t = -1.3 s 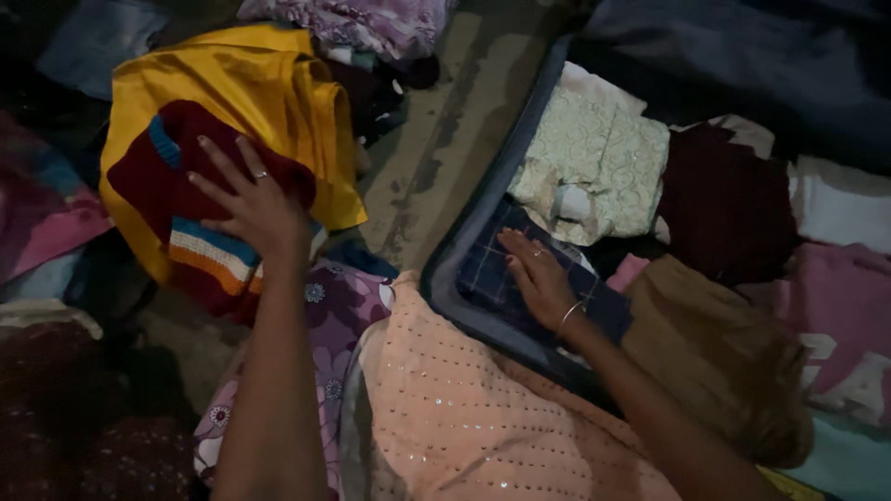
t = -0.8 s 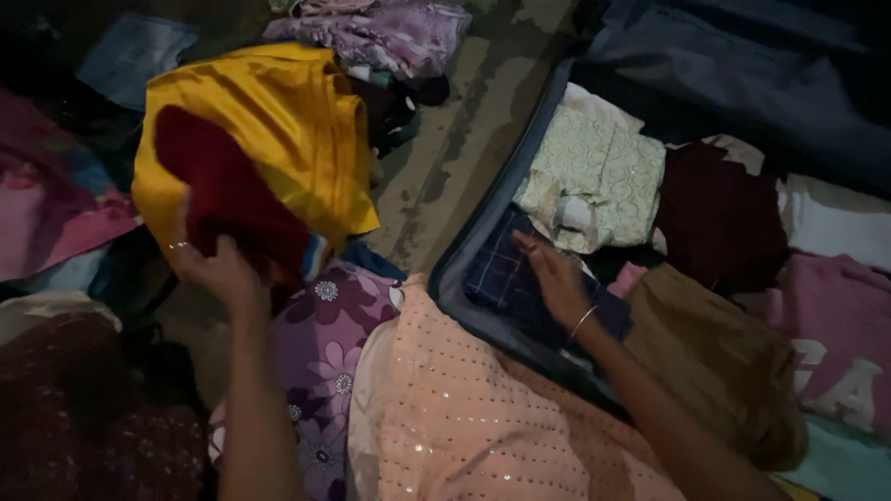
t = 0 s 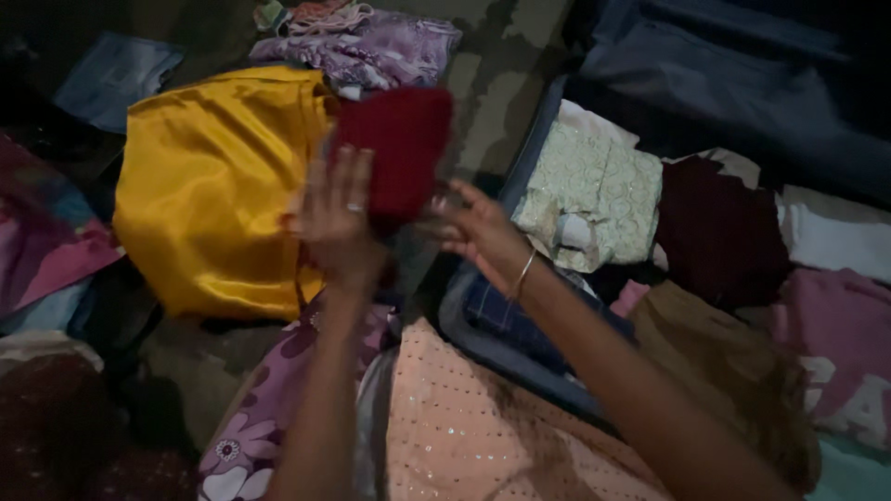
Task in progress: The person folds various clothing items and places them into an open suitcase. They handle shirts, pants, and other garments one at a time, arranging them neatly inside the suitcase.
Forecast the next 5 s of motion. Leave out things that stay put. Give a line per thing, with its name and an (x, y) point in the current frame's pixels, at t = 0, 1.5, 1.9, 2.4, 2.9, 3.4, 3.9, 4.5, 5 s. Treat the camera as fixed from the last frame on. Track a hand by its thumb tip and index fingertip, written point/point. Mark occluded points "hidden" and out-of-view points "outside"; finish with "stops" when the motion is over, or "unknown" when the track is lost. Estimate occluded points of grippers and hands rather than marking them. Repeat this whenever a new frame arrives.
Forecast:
red knit sweater with stripes: (383, 167) (392, 201) stops
dark maroon garment: (717, 231) (717, 231) (717, 231) (717, 231) (717, 231) (734, 210) (737, 188) (723, 203) (725, 201)
left hand: (371, 217)/(365, 155) (568, 240)/(564, 196) (558, 229)/(564, 213) (562, 226)/(582, 194) (562, 227)/(567, 201) (557, 226)/(583, 195) stops
right hand: (442, 204)/(437, 186) (581, 198)/(577, 179) (580, 193)/(581, 158) (601, 202)/(586, 173) (593, 219)/(598, 185) (652, 224)/(696, 164) (754, 162)/(786, 141) (662, 214)/(689, 165) (652, 244)/(692, 183)

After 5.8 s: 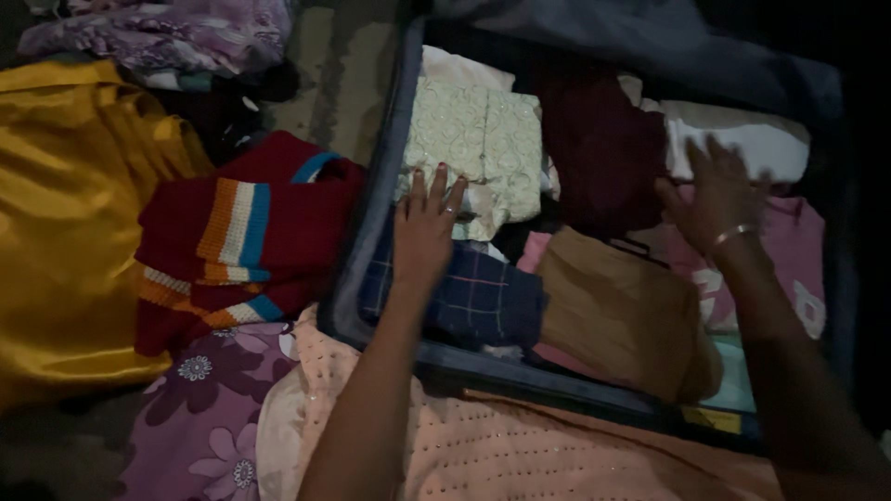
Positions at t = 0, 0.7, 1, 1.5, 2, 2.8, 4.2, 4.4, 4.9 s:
folded beige cloth: hidden hidden hidden hidden hidden hidden hidden outside (748, 247)
small white cloth: hidden hidden hidden hidden hidden hidden hidden outside (760, 323)
left hand: (443, 214)/(461, 177) (446, 211)/(465, 176) (445, 215)/(464, 177) (449, 214)/(467, 177) (552, 237)/(573, 199) (646, 275)/(644, 251) (646, 275)/(647, 251) (644, 273)/(639, 233) (664, 239)/(694, 250)
right hand: (651, 194)/(685, 144) (634, 227)/(637, 229) (543, 248)/(552, 222) (543, 262)/(539, 253) (725, 253)/(732, 251) outside outside outside (752, 329)/(740, 280)

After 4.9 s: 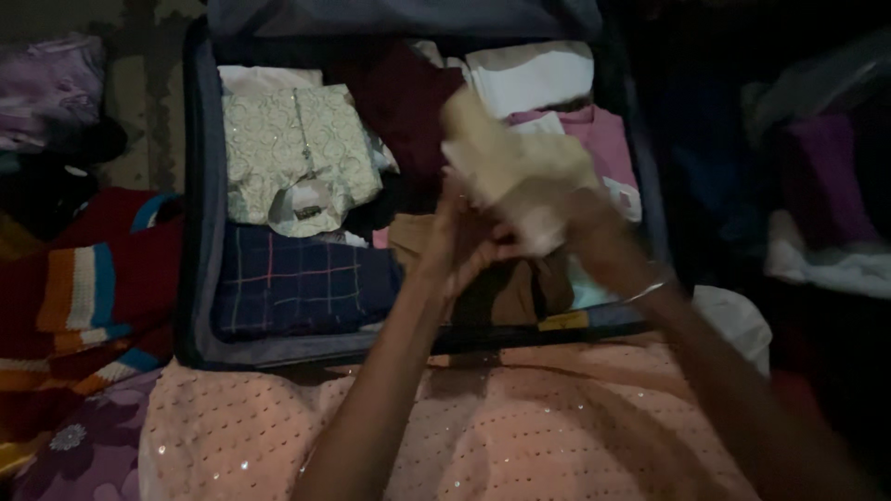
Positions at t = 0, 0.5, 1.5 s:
folded beige cloth: (518, 160) (495, 213) (428, 265)
small white cloth: (536, 223) (523, 127) (476, 190)
left hand: (445, 178)/(496, 177) (453, 217)/(448, 204) (394, 255)/(402, 252)
right hand: (544, 230)/(527, 190) (518, 231)/(540, 177) (472, 274)/(461, 235)

